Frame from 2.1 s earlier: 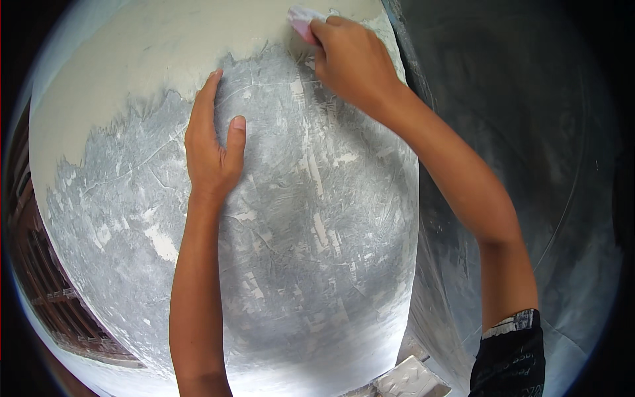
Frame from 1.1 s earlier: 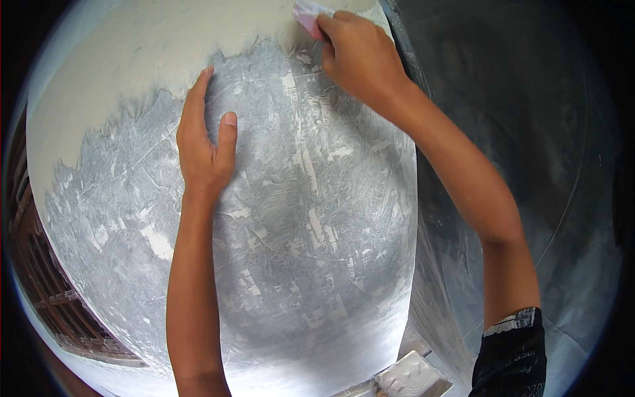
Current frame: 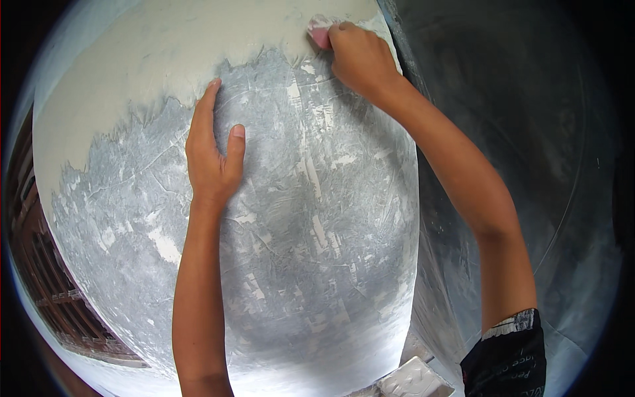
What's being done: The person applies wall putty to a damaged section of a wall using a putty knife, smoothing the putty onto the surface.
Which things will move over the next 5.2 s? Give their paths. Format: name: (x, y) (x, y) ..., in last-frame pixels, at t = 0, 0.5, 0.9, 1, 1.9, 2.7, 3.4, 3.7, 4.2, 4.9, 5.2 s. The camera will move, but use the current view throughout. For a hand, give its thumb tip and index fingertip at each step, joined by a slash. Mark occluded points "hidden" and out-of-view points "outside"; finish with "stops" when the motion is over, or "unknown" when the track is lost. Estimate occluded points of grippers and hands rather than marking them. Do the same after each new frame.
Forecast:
pink plastic putty scraper: (321, 32) (318, 2) (274, 79) (303, 10) (274, 170) (373, 327) (396, 356) (405, 376) outside outside outside
right hand: (337, 58)/(330, 52) (321, 5)/(327, 12) (304, 89)/(294, 82) (315, 34)/(307, 24) (303, 191)/(287, 169) (382, 330)/(374, 339) (400, 359)/(397, 361) (407, 381)/(406, 383) outside outside outside

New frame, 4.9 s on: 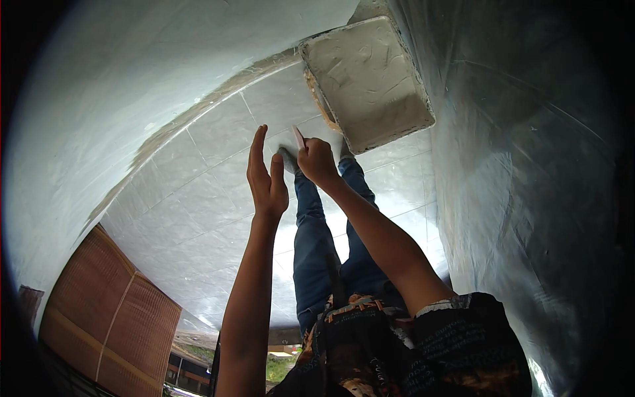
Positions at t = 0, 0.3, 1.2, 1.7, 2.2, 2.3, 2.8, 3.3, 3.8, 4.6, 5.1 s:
pink plastic putty scraper: (300, 140) (349, 116) (348, 129) (326, 76) (336, 73) (336, 75) (346, 88) (348, 118) (437, 54) hidden hidden
right hand: (301, 149)/(303, 148) (342, 124)/(343, 129) (353, 131)/(355, 133) (333, 85)/(333, 81) (340, 80)/(345, 74) (339, 81)/(345, 75) (347, 87)/(347, 82) (362, 114)/(345, 108) (449, 94)/(447, 70) unknown

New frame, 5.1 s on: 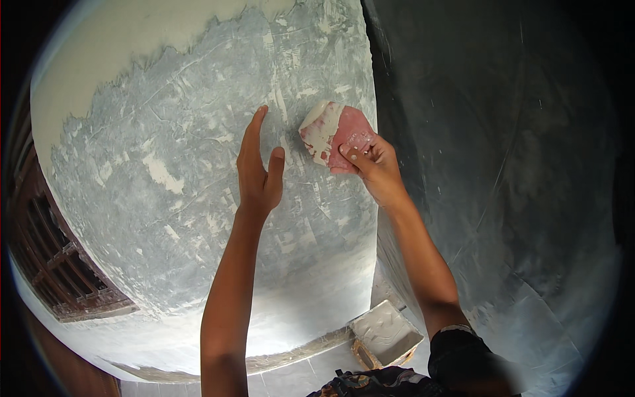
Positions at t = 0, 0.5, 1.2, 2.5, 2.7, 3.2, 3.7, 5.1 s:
pink plastic putty scraper: (336, 136) (347, 15) (315, 6) (302, 24) outside outside (327, 1) (296, 15)
left hand: (278, 145)/(263, 109) (279, 61)/(260, 33) (266, 51)/(251, 22) (259, 47)/(249, 21) (263, 46)/(253, 20) (262, 46)/(248, 21) (255, 44)/(247, 19) (250, 42)/(243, 19)
right hand: (343, 147)/(339, 134) (349, 31)/(348, 17) (323, 26)/(319, 12) (317, 35)/(317, 31) outside (314, 11)/(315, 7) (331, 18)/(332, 11) (308, 30)/(307, 23)

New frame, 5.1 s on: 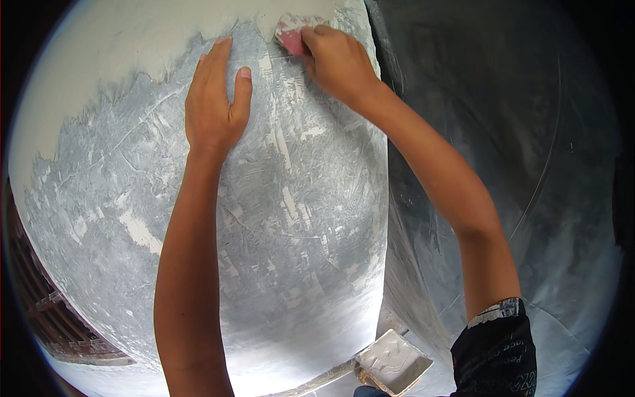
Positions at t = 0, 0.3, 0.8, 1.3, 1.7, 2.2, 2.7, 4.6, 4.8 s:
pink plastic putty scraper: (295, 34) (311, 20) (337, 1) (322, 13) outside (314, 6) (329, 20) (292, 80) outside
right hand: (309, 53)/(307, 44) (341, 6)/outside (338, 16)/(340, 11) (329, 32)/(328, 22) (325, 20)/(326, 15) (322, 25)/(324, 21) (335, 42)/(333, 32) (318, 89)/(312, 79) (339, 8)/(337, 4)

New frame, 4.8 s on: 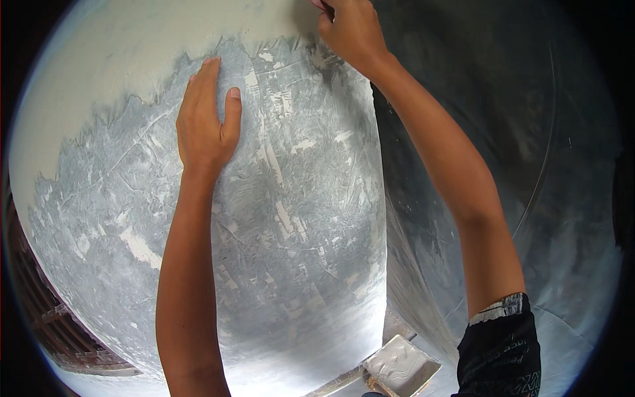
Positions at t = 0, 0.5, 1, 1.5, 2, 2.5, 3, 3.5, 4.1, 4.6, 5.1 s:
pink plastic putty scraper: (319, 4) (304, 5) (312, 19) (309, 36) (294, 55) (284, 70) (252, 82) (265, 62) (317, 8) (308, 14) (321, 16)
right hand: (323, 18)/(321, 13) (310, 29)/(308, 22) (320, 39)/(318, 32) (317, 60)/(313, 50) (308, 74)/(301, 65) (305, 80)/(300, 69) (281, 87)/(270, 70) (292, 79)/(279, 61) (323, 26)/(318, 19) (319, 37)/(315, 28) (333, 38)/(328, 26)

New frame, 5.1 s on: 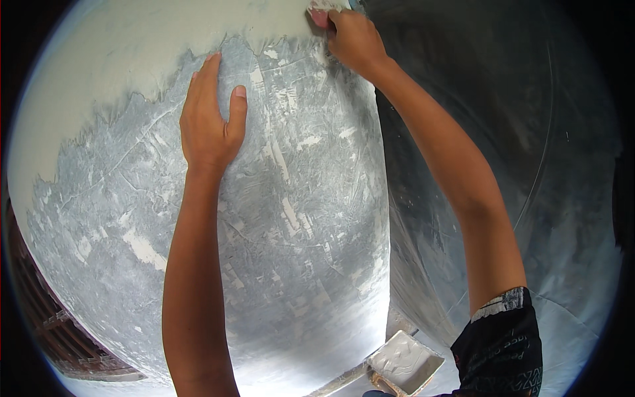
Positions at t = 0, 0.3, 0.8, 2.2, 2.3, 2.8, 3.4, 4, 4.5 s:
pink plastic putty scraper: (320, 14) (314, 20) (304, 12) (388, 308) (389, 325) (393, 363) (388, 372) stops
left hand: (233, 87)/(219, 54) (241, 87)/(219, 56) (241, 88)/(220, 56) (356, 325)/(337, 307) (359, 336)/(342, 322) (368, 363)/(358, 358) (371, 377)/(362, 374) (377, 377)/(368, 373) unknown
right hand: (333, 36)/(328, 24) (323, 39)/(315, 24) (312, 29)/(310, 21) (394, 308)/(390, 310) (394, 324)/(392, 326) (395, 362)/(396, 360) (392, 369)/(390, 367) stops

